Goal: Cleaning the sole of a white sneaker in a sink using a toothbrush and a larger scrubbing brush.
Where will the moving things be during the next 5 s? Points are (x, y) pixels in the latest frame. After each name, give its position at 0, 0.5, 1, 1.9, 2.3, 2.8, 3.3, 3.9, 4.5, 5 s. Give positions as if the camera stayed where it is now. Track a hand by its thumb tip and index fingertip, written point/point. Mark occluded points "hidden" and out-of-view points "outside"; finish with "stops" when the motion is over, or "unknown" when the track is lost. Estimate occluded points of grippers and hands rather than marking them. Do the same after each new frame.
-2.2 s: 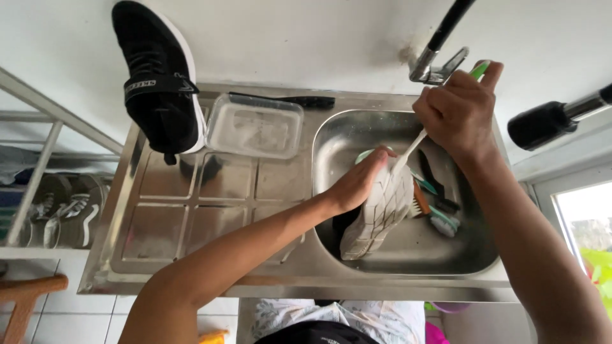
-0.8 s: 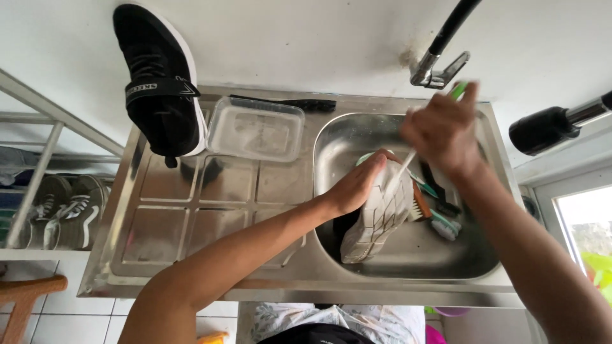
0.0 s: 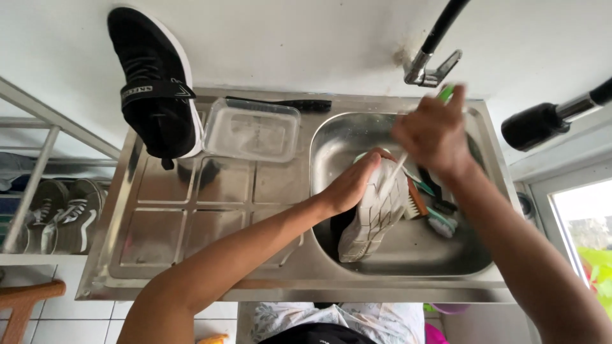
sneaker with white treaded sole: (373, 212) (373, 215) (370, 212) (359, 220) (357, 220) (358, 222) (360, 223) (361, 212) (362, 210) (367, 205)
green and white toothbrush: (415, 142) (419, 141) (413, 146) (407, 164) (393, 176) (401, 169) (405, 166) (410, 165) (411, 161) (402, 162)
left hand: (379, 158)/(397, 159) (379, 157)/(400, 163) (381, 155)/(401, 157) (378, 153)/(372, 170) (375, 156)/(371, 173) (377, 156)/(372, 174) (375, 158)/(371, 176) (359, 148)/(359, 156) (357, 157)/(362, 167) (348, 148)/(355, 160)
right hand: (399, 119)/(413, 139) (405, 119)/(420, 143) (409, 120)/(421, 150) (407, 140)/(414, 166) (396, 146)/(405, 170) (404, 145)/(412, 171) (404, 141)/(411, 166) (412, 139)/(421, 166) (410, 139)/(418, 164) (404, 140)/(409, 164)

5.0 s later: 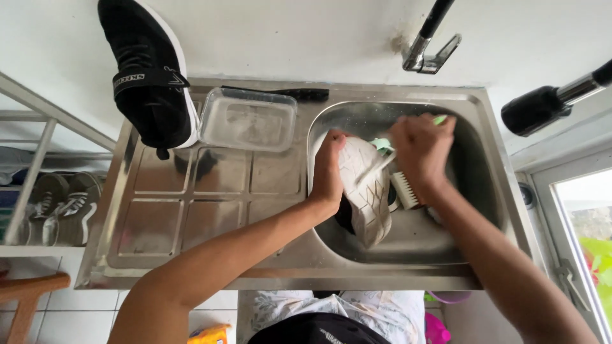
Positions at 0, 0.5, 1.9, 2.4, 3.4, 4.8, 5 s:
green and white toothbrush: (400, 150) (395, 163) (395, 161) (425, 141) (412, 148) (404, 152) (392, 169)
right hand: (401, 127)/(407, 151) (400, 131)/(408, 155) (404, 128)/(411, 147) (423, 120)/(429, 143) (412, 125)/(419, 150) (406, 128)/(412, 152) (404, 133)/(406, 150)

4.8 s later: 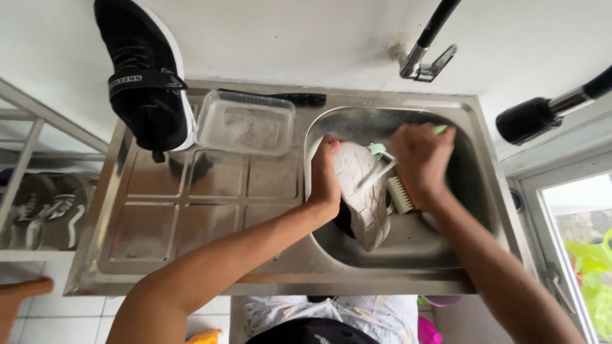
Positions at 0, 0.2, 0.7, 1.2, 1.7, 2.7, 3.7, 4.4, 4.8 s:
sneaker with white treaded sole: (362, 195) (360, 193) (360, 190) (369, 203) (412, 197) (415, 180) (406, 184) (367, 201) (363, 181)
green and white toothbrush: (401, 158) (389, 174) (434, 144) (444, 104) (485, 169) (470, 157) (439, 194) (439, 104) (404, 171)
chrome faucet lever: (442, 60) (442, 60) (442, 60) (441, 57) (436, 75) (436, 75) (436, 75) (445, 58) (445, 59)
left hand: (337, 137)/(348, 148) (337, 140)/(343, 149) (338, 129)/(356, 136) (374, 149)/(394, 163) (453, 157)/(446, 154) (442, 124)/(433, 136) (426, 148)/(405, 139) (373, 163)/(380, 150) (354, 140)/(351, 124)
right hand: (403, 134)/(409, 157) (402, 139)/(403, 155) (437, 119)/(445, 139) (448, 81)/(438, 49) (450, 145)/(448, 148) (476, 134)/(457, 137) (440, 161)/(432, 163) (467, 65)/(435, 70) (403, 145)/(402, 137)

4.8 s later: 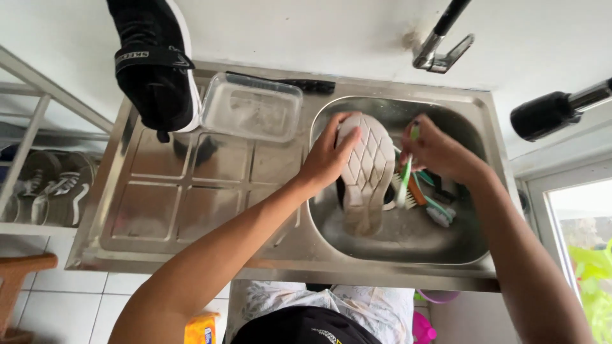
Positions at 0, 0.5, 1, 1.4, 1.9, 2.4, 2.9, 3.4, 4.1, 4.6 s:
sneaker with white treaded sole: (366, 172) (366, 163) (370, 192) (370, 193) (361, 190) (358, 192) (352, 190) (347, 192) (349, 197) (352, 197)
green and white toothbrush: (408, 164) (422, 149) (428, 115) (424, 119) (397, 110) (304, 103) (420, 151) (392, 167) (404, 163) (403, 162)
left hand: (360, 129)/(358, 113) (347, 118)/(342, 110) (371, 149)/(373, 134) (367, 143)/(373, 134) (354, 137)/(367, 135) (368, 144)/(369, 122) (368, 143)/(356, 137) (367, 156)/(365, 157) stops
right hand: (409, 138)/(408, 131) (412, 142)/(411, 132) (426, 121)/(422, 111) (431, 127)/(427, 111) (412, 129)/(408, 122) (326, 96)/(321, 96) (419, 123)/(430, 138) (405, 139)/(415, 151) (415, 142)/(423, 152) (410, 141)/(420, 152)

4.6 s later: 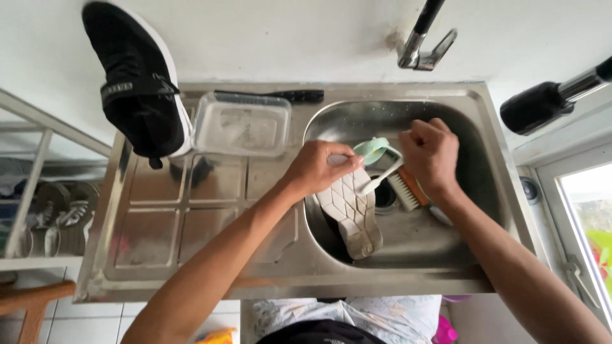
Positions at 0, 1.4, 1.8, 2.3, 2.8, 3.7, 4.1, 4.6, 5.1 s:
sneaker with white treaded sole: (348, 204) (352, 203) (359, 202) (357, 203) (362, 206) (368, 208) (370, 208) stops
green and white toothbrush: (400, 162) (397, 167) (413, 160) (424, 153) (401, 166) (401, 175) (409, 169) (413, 166) (417, 163)
left hand: (362, 164)/(359, 162) (368, 167)/(365, 168) (370, 168)/(366, 169) (368, 163)/(363, 166) (368, 160)/(360, 166) (377, 164)/(370, 172) stops
right hand: (405, 140)/(416, 151) (404, 124)/(419, 151) (418, 121)/(430, 150) (432, 117)/(439, 142) (404, 127)/(417, 155) (409, 131)/(421, 158) (413, 128)/(423, 155) (420, 129)/(427, 161) (423, 120)/(431, 150)

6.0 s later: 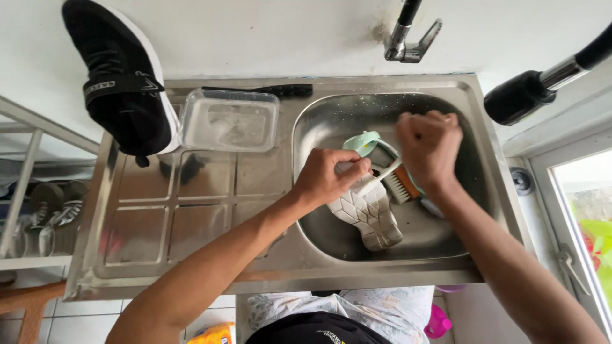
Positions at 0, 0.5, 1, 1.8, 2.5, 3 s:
sneaker with white treaded sole: (363, 204) (337, 192) (354, 193) stops
green and white toothbrush: (401, 160) (411, 151) (411, 143) (405, 164) (418, 157) (413, 161)
left hand: (371, 164)/(365, 174) (365, 129)/(355, 150) (378, 132)/(377, 141) (384, 137)/(381, 154) (381, 145)/(382, 151) (375, 132)/(375, 148)
right hand: (407, 117)/(421, 150) (413, 110)/(414, 140) (413, 119)/(420, 138) (417, 131)/(427, 153) (429, 126)/(443, 152) (425, 131)/(433, 155)

